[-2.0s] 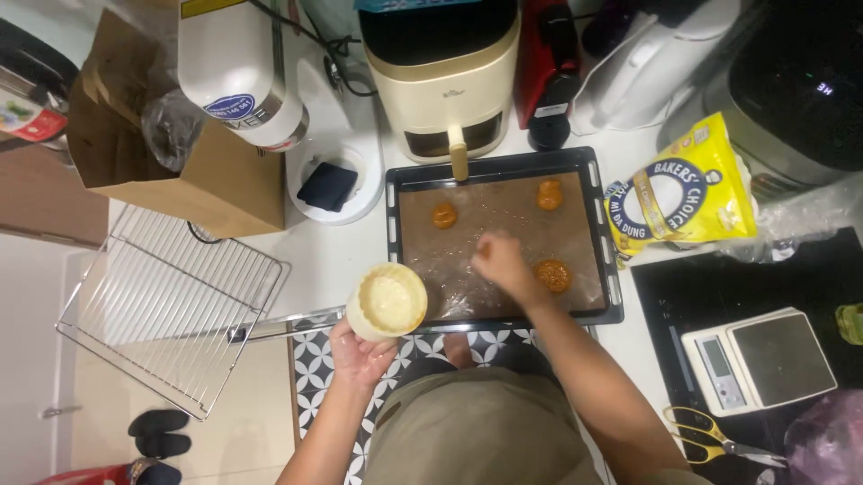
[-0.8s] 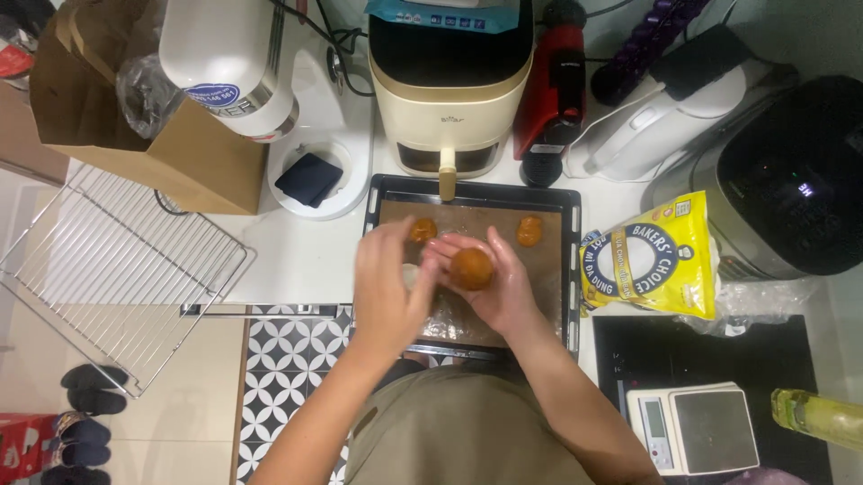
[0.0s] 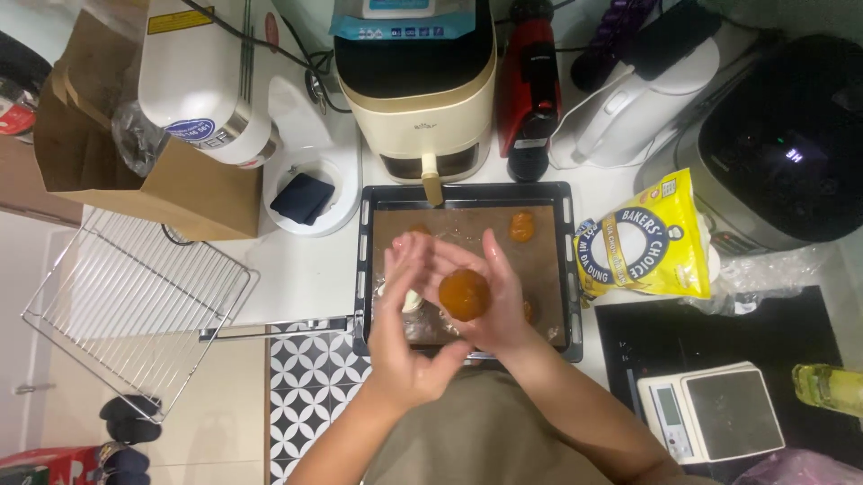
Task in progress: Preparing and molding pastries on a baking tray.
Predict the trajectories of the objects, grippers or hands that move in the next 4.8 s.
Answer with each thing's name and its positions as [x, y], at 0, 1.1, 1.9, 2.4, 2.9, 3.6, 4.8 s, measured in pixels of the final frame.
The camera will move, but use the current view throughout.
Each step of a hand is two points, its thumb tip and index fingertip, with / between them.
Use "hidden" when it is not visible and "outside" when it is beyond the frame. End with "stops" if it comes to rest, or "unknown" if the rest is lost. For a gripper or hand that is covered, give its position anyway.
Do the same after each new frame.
left hand: [476, 337]/[420, 261] [403, 295]/[394, 275] [379, 293]/[366, 293] [399, 309]/[390, 289] [422, 276]/[403, 283] [420, 263]/[409, 279] [421, 265]/[411, 277]
right hand: [494, 232]/[411, 238] [437, 304]/[445, 286] [415, 310]/[405, 284] [402, 324]/[395, 282] [401, 317]/[398, 285] [407, 317]/[406, 292] [408, 316]/[412, 298]

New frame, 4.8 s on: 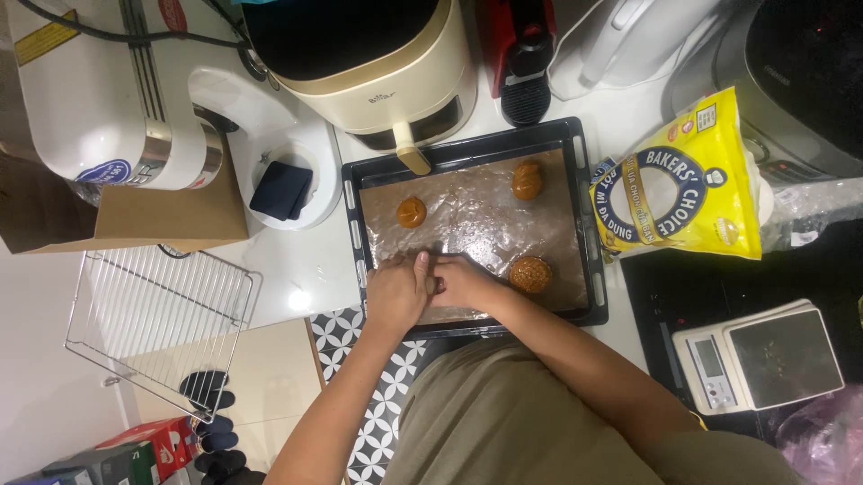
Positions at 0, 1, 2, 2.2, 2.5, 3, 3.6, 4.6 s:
cream plastic mooncake press mold: hidden hidden [415, 294] [401, 296] [383, 310] [373, 316] stops
left hand: [423, 254]/[418, 264] [424, 254]/[419, 265] [415, 260]/[403, 281] [392, 256]/[382, 290] [352, 275]/[359, 305] [328, 296]/[343, 327] [304, 283]/[326, 313] [300, 290]/[324, 317]
right hand: [425, 301]/[427, 281] [425, 300]/[428, 282] [450, 271]/[452, 250] [444, 261]/[439, 260] [425, 257]/[407, 275] [406, 280]/[387, 288] [407, 305]/[394, 272] [424, 295]/[399, 286]

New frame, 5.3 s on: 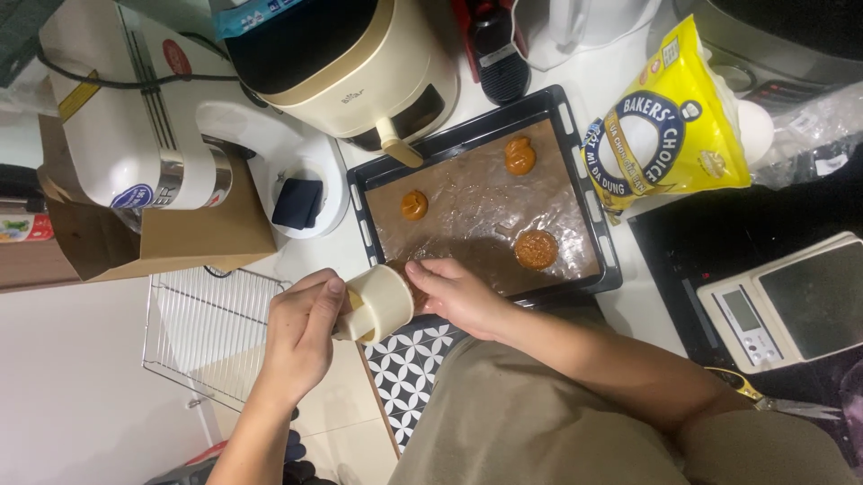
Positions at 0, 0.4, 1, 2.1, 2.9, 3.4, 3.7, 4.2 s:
cream plastic mooncake press mold: [375, 306] [371, 307] [346, 322] [318, 355] [316, 376] [325, 371] [334, 378] [329, 381]
golden-brown mooncake dough ball: [410, 287] [408, 288] [401, 306] [418, 277] [399, 299] [435, 275] [431, 284] [428, 275]
left hand: [332, 279]/[338, 315] [332, 276]/[335, 316] [288, 273]/[301, 309] [260, 326]/[274, 357] [262, 345]/[281, 378] [271, 353]/[289, 380] [282, 364]/[302, 388] [271, 367]/[296, 393]
right hand: [412, 262]/[389, 280] [416, 262]/[392, 278] [416, 271]/[399, 287] [401, 296]/[390, 269] [389, 317]/[365, 289] [416, 260]/[417, 265] [414, 282]/[414, 273] [311, 397]/[266, 395]

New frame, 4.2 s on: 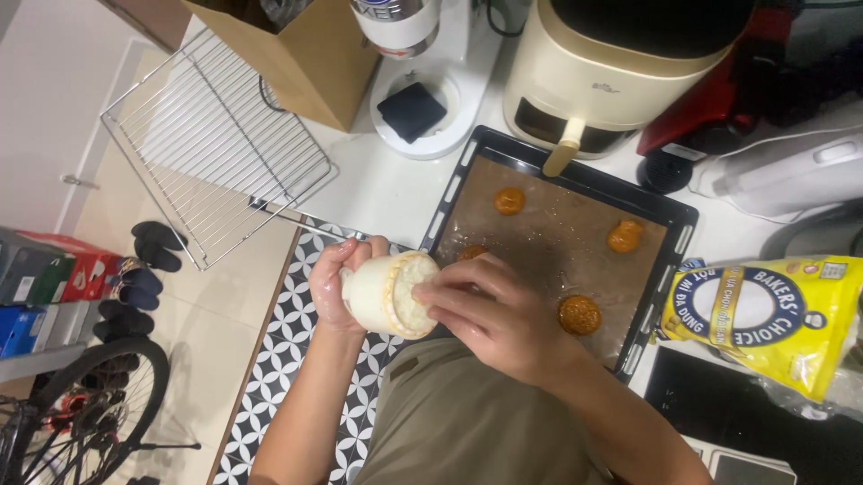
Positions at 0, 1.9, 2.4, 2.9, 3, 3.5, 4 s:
cream plastic mooncake press mold: [392, 295] [395, 195] hidden hidden hidden hidden hidden
small golden-brown dough lump: [508, 201] hidden [593, 290] hidden hidden hidden hidden
left hand: [345, 241]/[351, 282] [415, 146]/[380, 159] unknown
right hand: [432, 317]/[416, 291] [532, 199]/[532, 200] [601, 289]/[593, 282] outside outside outside outside

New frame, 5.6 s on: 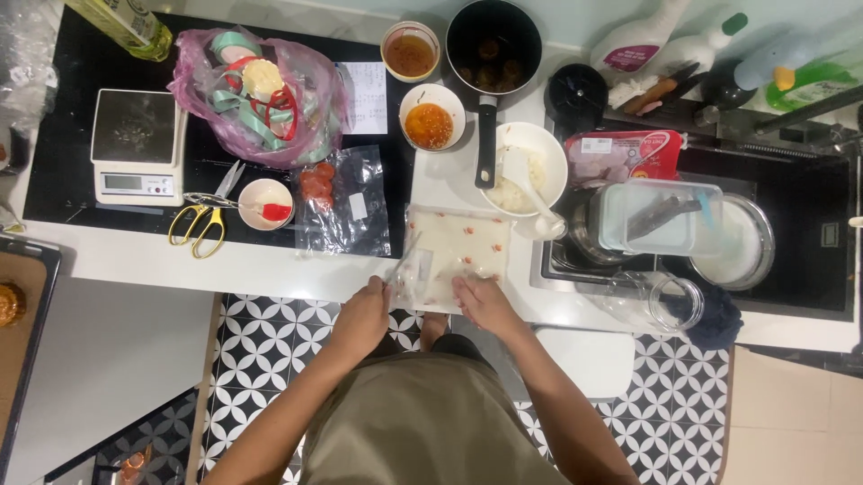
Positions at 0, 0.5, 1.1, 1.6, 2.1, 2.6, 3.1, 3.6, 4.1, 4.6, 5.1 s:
small kitchen knife: [399, 267] [391, 281] [433, 280] [438, 271] [441, 266] [417, 285] [429, 272] [430, 264] [429, 270] [427, 282] [419, 282]
clear plastic packet of white paste: [456, 259] [454, 268] [461, 263] [459, 261] [460, 261] [461, 257] [465, 258] [467, 257] [476, 261] stops
left hand: [389, 288]/[378, 294] [388, 302]/[376, 304] [444, 318]/[430, 312] [452, 311]/[442, 308] [452, 309]/[441, 304] [429, 317]/[417, 327] [436, 306]/[425, 309] [436, 295]/[423, 300] [438, 290]/[429, 296] [431, 307]/[430, 320] [416, 305]/[409, 314]
right hand: [456, 281]/[462, 305] [463, 271]/[470, 252] [459, 269]/[458, 262] [436, 282]/[470, 284] [436, 276]/[458, 283] [451, 270]/[462, 251] [456, 269]/[468, 249] [460, 271]/[472, 251] [443, 291]/[469, 246] [431, 276]/[445, 248] [434, 269]/[444, 237]

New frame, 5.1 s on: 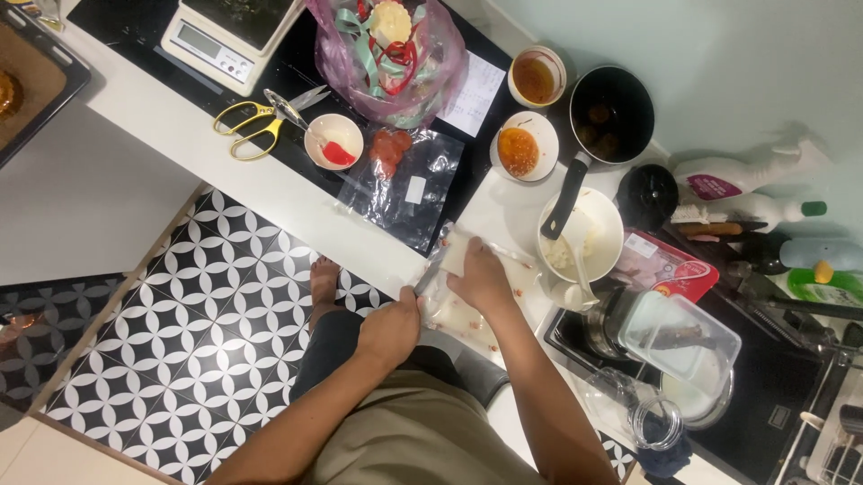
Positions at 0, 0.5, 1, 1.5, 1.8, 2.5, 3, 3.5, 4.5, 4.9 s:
small kitchen knife: [425, 280] [419, 275] [432, 274] [427, 268] [429, 280] [429, 272] [426, 269] [432, 276] [423, 257] [414, 272]
clear plastic packet of white paste: [476, 288] [478, 290] [481, 289] [478, 287] [481, 289] [480, 290] [478, 288] [484, 288] [475, 294] [457, 303]
left hand: [420, 301]/[407, 306] [413, 297]/[394, 299] [433, 295]/[420, 301] [418, 299]/[403, 289] [425, 305]/[411, 307] [428, 290]/[412, 293] [415, 290]/[399, 289] [431, 297]/[416, 302] [396, 269]/[394, 261] [386, 300]/[381, 297]
right hand: [450, 276]/[473, 253] [451, 275]/[473, 253] [450, 278]/[474, 251] [451, 276]/[473, 252] [450, 276]/[473, 255] [450, 277]/[474, 256] [452, 277]/[474, 253] [453, 276]/[475, 255] [454, 279]/[476, 263] [437, 273]/[455, 254]

